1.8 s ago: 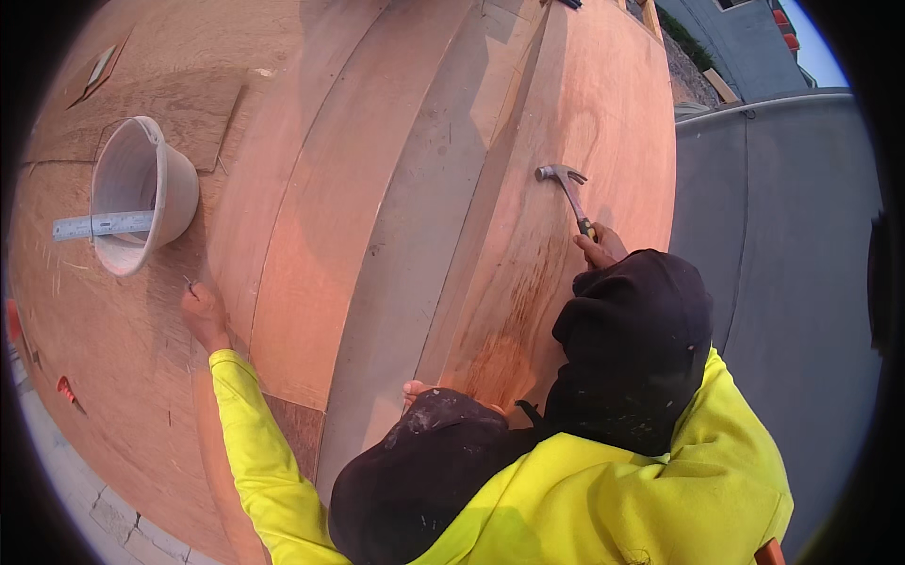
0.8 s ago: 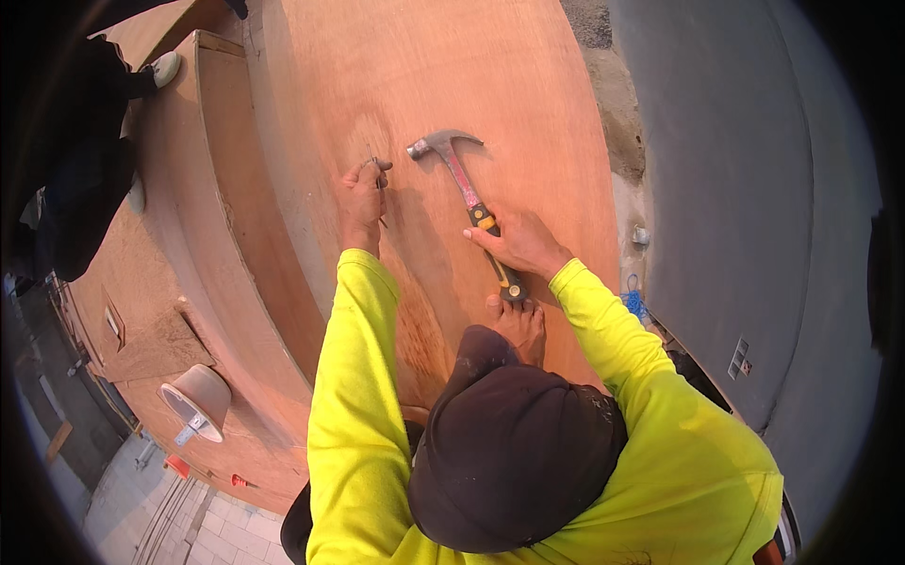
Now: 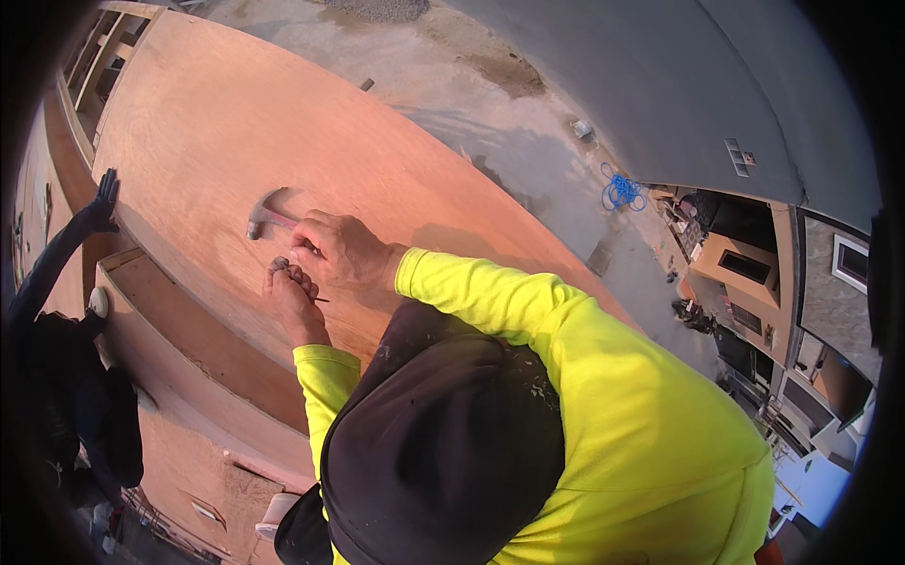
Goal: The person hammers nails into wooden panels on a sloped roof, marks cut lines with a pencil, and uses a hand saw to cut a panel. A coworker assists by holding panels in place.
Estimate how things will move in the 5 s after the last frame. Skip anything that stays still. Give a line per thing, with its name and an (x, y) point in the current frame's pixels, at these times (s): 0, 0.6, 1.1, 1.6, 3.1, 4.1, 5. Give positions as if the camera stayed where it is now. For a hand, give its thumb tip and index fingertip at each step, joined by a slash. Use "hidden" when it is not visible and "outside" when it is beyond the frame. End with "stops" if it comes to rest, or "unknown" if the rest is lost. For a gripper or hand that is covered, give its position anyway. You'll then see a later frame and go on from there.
claw hammer with black and yellow grip: (304, 230) (304, 230) (355, 182) (491, 139) (444, 129) (461, 130) (527, 74)
handful of steel nails: (287, 270) (289, 259) (244, 251) (362, 145) (376, 134) (320, 209) (323, 219)
left hand: (287, 263)/(289, 256) (290, 242)/(293, 238) (244, 239)/(250, 236) (373, 137)/(374, 135) (377, 124)/(378, 120) (321, 203)/(330, 196) (322, 217)/(332, 209)
right hand: (299, 252)/(303, 242) (305, 241)/(310, 226) (394, 229)/(383, 192) (491, 185)/(505, 159) (482, 165)/(468, 121) (482, 149)/(486, 133) (471, 143)/(478, 118)

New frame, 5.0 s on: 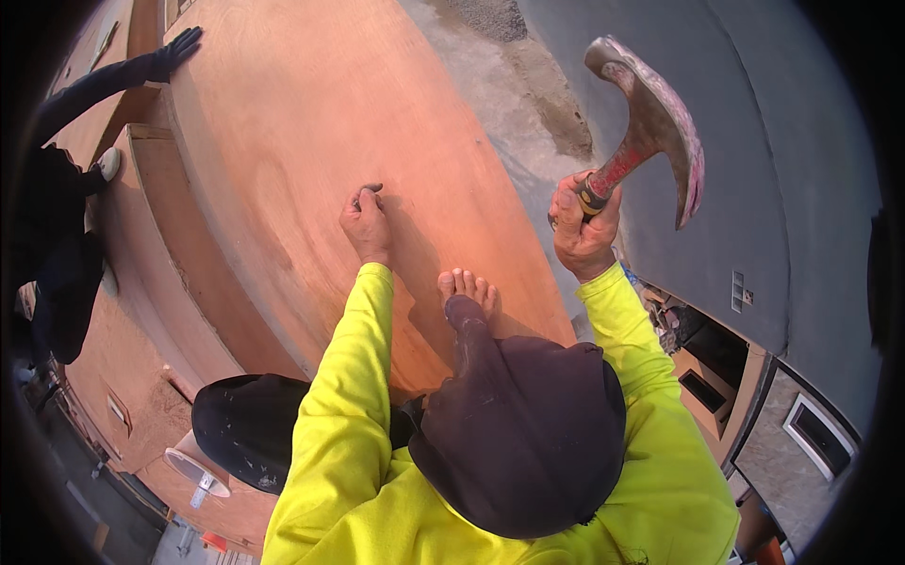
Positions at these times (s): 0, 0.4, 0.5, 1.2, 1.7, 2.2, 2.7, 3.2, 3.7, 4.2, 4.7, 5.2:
claw hammer with black and yellow grip: (617, 167) (525, 180) (514, 173) (450, 158) (429, 134) (335, 203) (385, 187) (449, 117) (445, 136) (454, 145) (448, 39) (431, 17)
handful of steel nails: (368, 195) (373, 197) (369, 195) (376, 192) (387, 189) (304, 261) (343, 221) (398, 160) (318, 69) (364, 18) (371, 15) (380, 18)
left hand: (369, 193)/(380, 190) (358, 187)/(377, 183) (354, 181)/(374, 178) (347, 173)/(357, 177) (365, 182)/(379, 185) (283, 260)/(293, 250) (321, 218)/(332, 216) (402, 151)/(410, 151) (334, 63)/(336, 64) (373, 15)/(374, 14) (376, 10)/(375, 8) (382, 14)/(381, 11)
right hand: (541, 198)/(556, 180) (535, 200)/(546, 191) (516, 208)/(525, 198) (426, 208)/(437, 193) (407, 187)/(418, 174) (341, 251)/(349, 237) (377, 241)/(384, 225) (418, 148)/(430, 141) (433, 155)/(447, 163) (444, 167)/(455, 167) (445, 59)/(456, 51) (429, 37)/(439, 22)

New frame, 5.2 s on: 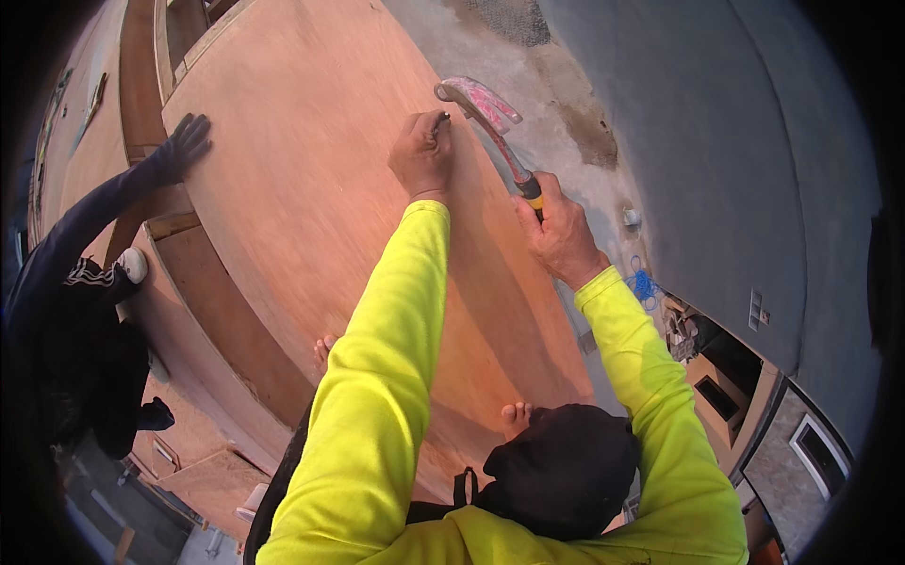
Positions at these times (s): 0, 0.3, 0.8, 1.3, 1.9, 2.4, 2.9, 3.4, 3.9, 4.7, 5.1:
claw hammer with black and yellow grip: (516, 167) (531, 157) (505, 154) (524, 155) (459, 153) (303, 316) (322, 300) (336, 298) (331, 295) (247, 290) (253, 283)
handful of steel nails: (438, 124) (424, 128) (398, 137) (389, 144) (262, 378) (289, 326) (277, 312) (281, 317) (243, 275) stops
left hand: (441, 120)/(439, 113) (432, 123)/(431, 117) (399, 132)/(406, 125) (386, 139)/(400, 133) (266, 379)/(272, 360) (278, 319)/(283, 316) (266, 308)/(272, 300) (282, 317)/(276, 311) (243, 270)/(245, 265) (250, 269)/(245, 264) (251, 270)/(249, 265)
right hand: (514, 200)/(526, 175) (521, 193)/(533, 174) (517, 191)/(528, 170) (521, 183)/(534, 168) (463, 191)/(477, 187) (315, 345)/(327, 335) (327, 330)/(341, 322) (342, 325)/(355, 318) (337, 324)/(350, 316) (268, 313)/(261, 294) (269, 307)/(260, 288)

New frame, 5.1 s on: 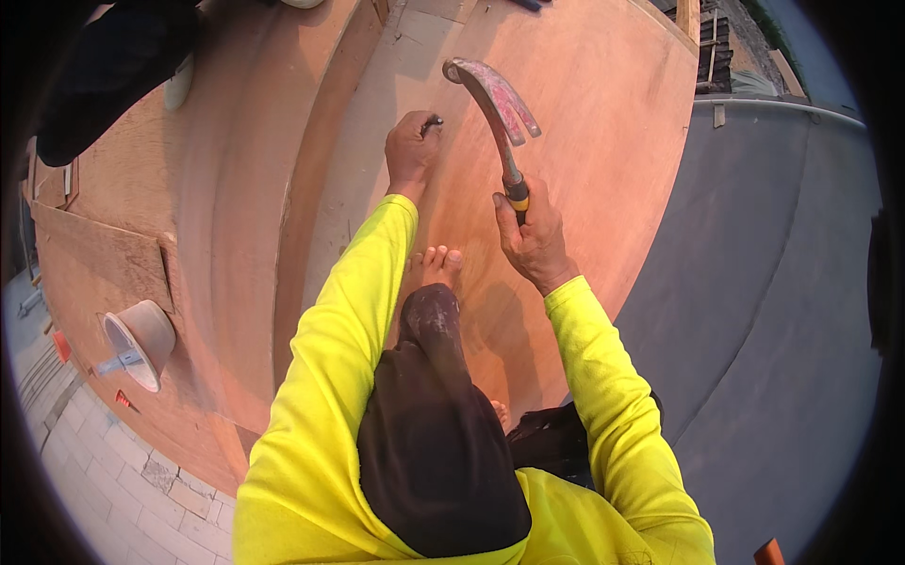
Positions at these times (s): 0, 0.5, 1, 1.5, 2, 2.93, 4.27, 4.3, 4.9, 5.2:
claw hammer with black and yellow grip: (509, 167) (497, 167) (506, 141) (508, 169) (500, 143) (512, 156) (531, 52) (534, 42) (535, 59) (538, 64)
handful of steel nails: (430, 126) (399, 181) (393, 175) (402, 172) (392, 176) (408, 162) hidden hidden (482, 129) (472, 134)
left hand: (437, 127)/(437, 120) (410, 178)/(403, 173) (406, 173)/(401, 169) (412, 175)/(406, 172) (407, 173)/(399, 170) (418, 161)/(408, 154) (481, 134)/(479, 122) (478, 134)/(476, 122) (478, 134)/(478, 124) (471, 138)/(474, 133)
right hand: (496, 196)/(509, 177) (506, 195)/(513, 177) (501, 177)/(510, 165) (505, 188)/(514, 178) (503, 178)/(511, 171) (513, 184)/(524, 181) (535, 78)/(546, 77) (534, 69)/(547, 68) (539, 77)/(547, 72) (546, 81)/(554, 78)

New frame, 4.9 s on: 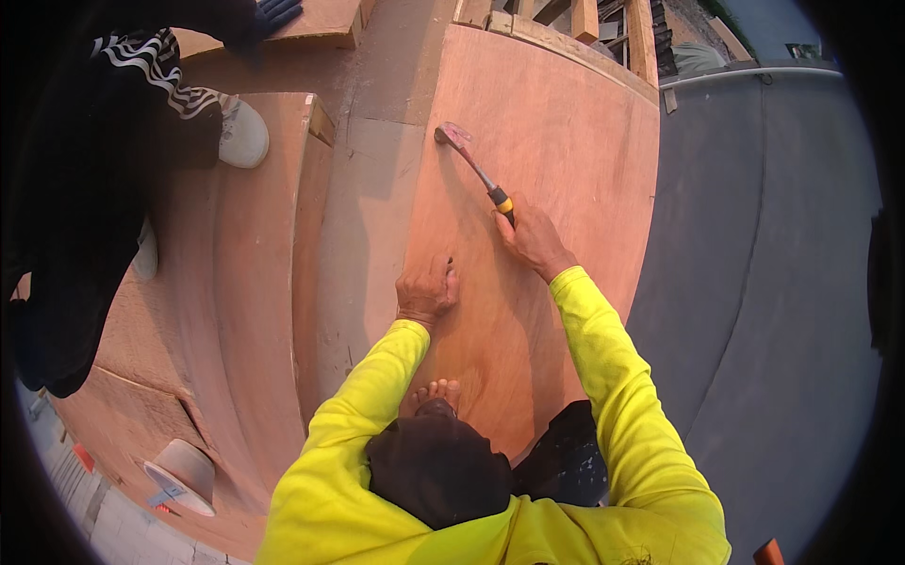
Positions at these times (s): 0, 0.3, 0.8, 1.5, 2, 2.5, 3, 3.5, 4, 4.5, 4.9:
claw hammer with black and yellow grip: (489, 185) (493, 190) (648, 267) (638, 242) (650, 231) (630, 255) (593, 260) (584, 261) (596, 239) (597, 227) (596, 218)
handful of steel nails: (448, 264) (439, 269) (425, 277) (477, 208) (523, 208) (532, 202) (531, 184) (526, 163) (538, 172) (537, 168) (518, 170)
left hand: (445, 269)/(443, 260) (440, 277)/(441, 271) (420, 274)/(425, 266) (477, 211)/(476, 209) (528, 202)/(531, 203) (534, 187)/(536, 187) (533, 177)/(533, 171) (536, 166)/(535, 161) (546, 173)/(542, 166) (543, 167)/(539, 161) (527, 168)/(524, 162)
right hand: (496, 206)/(504, 198) (503, 210)/(511, 203) (638, 286)/(642, 283) (632, 261)/(639, 264) (644, 255)/(648, 254) (623, 275)/(620, 281) (591, 285)/(591, 288) (582, 287)/(585, 288) (601, 270)/(604, 263) (603, 252)/(612, 244) (601, 244)/(610, 237)

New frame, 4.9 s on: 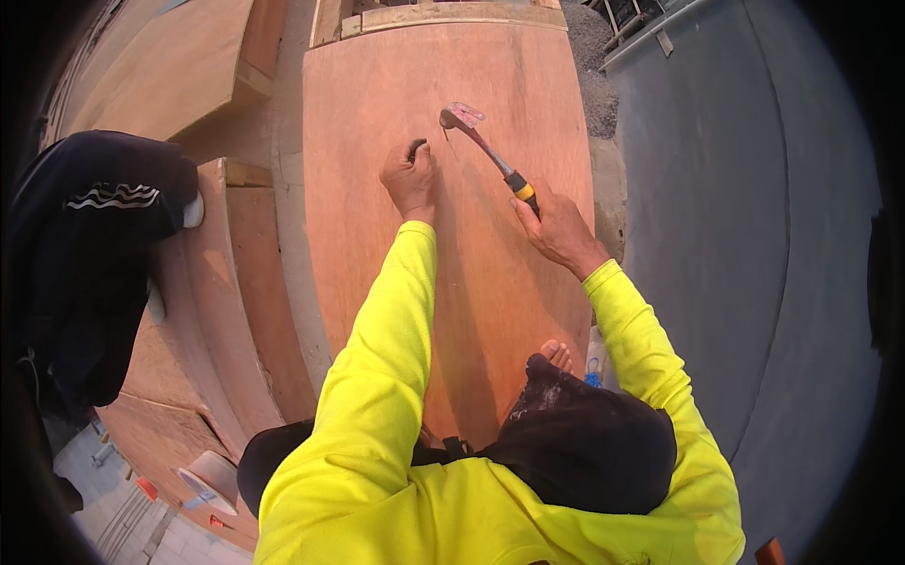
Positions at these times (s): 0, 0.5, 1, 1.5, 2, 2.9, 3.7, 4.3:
claw hammer with black and yellow grip: (506, 171) (504, 143) (511, 108) (508, 174) (503, 143) (505, 245) (494, 271) (494, 271)
handful of steel nails: (416, 150) (407, 155) (392, 160) (399, 166) (391, 170) (396, 202) (401, 150) (427, 121)
left hand: (424, 144)/(421, 139) (412, 151)/(413, 148) (402, 153)/(406, 151) (399, 162)/(404, 161) (397, 160)/(402, 158) (402, 200)/(395, 196) (402, 149)/(405, 162) (430, 120)/(435, 134)
right hand: (514, 199)/(526, 188) (522, 173)/(533, 159) (502, 173)/(519, 165) (521, 193)/(537, 191) (511, 185)/(527, 176) (514, 275)/(524, 264) (548, 139)/(565, 123) (553, 146)/(563, 129)

